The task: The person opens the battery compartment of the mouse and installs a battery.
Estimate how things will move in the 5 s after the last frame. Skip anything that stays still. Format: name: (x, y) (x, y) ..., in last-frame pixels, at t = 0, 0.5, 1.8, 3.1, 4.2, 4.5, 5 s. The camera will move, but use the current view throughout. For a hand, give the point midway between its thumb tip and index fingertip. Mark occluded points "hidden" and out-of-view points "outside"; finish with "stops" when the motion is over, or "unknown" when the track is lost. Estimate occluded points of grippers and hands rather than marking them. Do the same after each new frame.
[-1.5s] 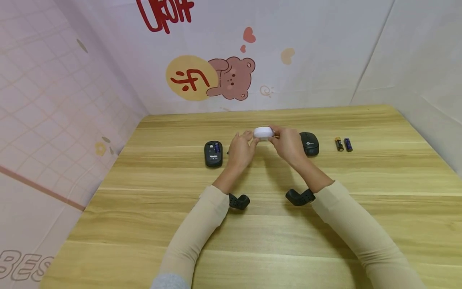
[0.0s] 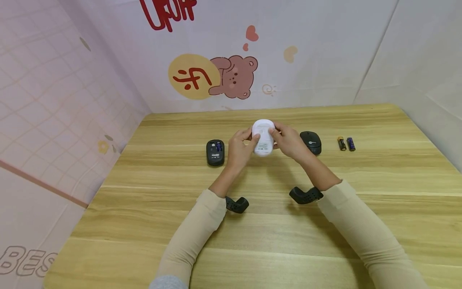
white battery cover: (266, 126) (266, 126) (268, 122) (274, 117) (283, 111) (284, 118) (284, 128)
right hand: (268, 127) (268, 125) (267, 130) (272, 129) (280, 121) (281, 126) (281, 135)

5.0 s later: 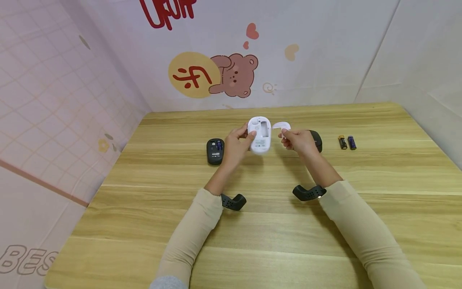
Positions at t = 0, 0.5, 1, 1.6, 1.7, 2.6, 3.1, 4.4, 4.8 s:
white battery cover: (284, 127) (281, 137) (280, 142) (278, 144) (278, 145) (277, 147) stops
right hand: (282, 134) (281, 143) (280, 147) (279, 152) (279, 153) (280, 155) (280, 155) (287, 147) (302, 140)

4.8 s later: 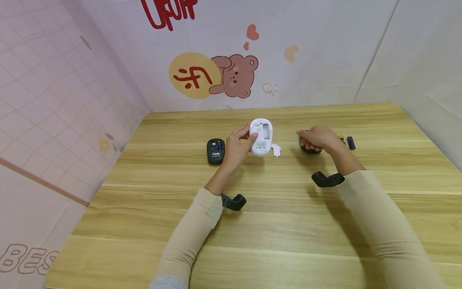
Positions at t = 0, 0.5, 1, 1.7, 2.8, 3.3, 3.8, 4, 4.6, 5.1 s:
black and orange battery: (343, 140) (343, 140) (343, 140) (341, 145) (335, 144) (334, 145) (323, 132) (312, 128) (292, 128) (284, 128)
right hand: (302, 140) (321, 137) (344, 138) (346, 145) (344, 144) (339, 144) (326, 134) (316, 130) (294, 128) (286, 128)

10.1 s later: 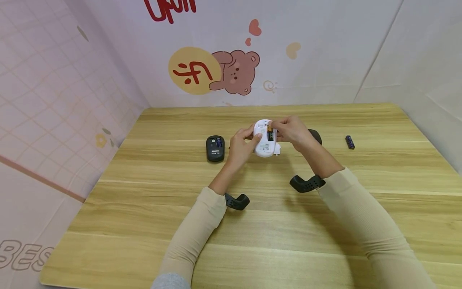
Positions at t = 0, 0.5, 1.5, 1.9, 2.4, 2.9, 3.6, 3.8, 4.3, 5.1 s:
white computer mouse: (265, 138) (265, 138) (265, 135) (264, 135) (265, 135) (265, 136) (261, 141) (261, 144) (259, 148) (257, 150)
black and orange battery: (270, 132) (270, 132) (270, 130) (269, 130) (270, 129) (269, 131) (265, 136) (265, 139) (263, 142) (261, 144)
left hand: (259, 129) (259, 128) (259, 125) (258, 125) (259, 125) (258, 126) (256, 131) (256, 134) (255, 138) (252, 148)
right hand: (270, 125) (270, 125) (269, 121) (268, 122) (270, 122) (275, 115) (279, 117) (279, 117) (282, 117) (287, 116)

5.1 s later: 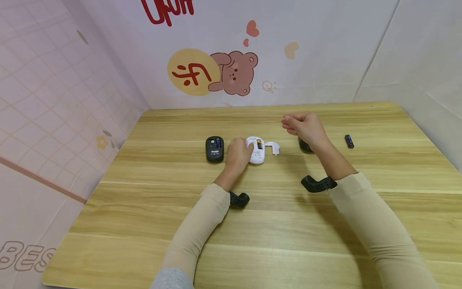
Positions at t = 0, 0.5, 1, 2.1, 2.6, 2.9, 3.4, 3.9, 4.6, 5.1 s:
black computer mouse: (305, 144) (305, 144) (305, 144) (316, 138) (313, 134) (307, 127) (297, 125) (293, 129) (285, 134) (286, 134)
left hand: (251, 148) (249, 141) (265, 131) (304, 146) (302, 141) (296, 132) (291, 124) (287, 124) (279, 123) (279, 125)
right hand: (285, 116) (304, 120) (320, 126) (321, 136) (317, 132) (313, 128) (305, 121) (299, 119) (288, 127) (289, 128)

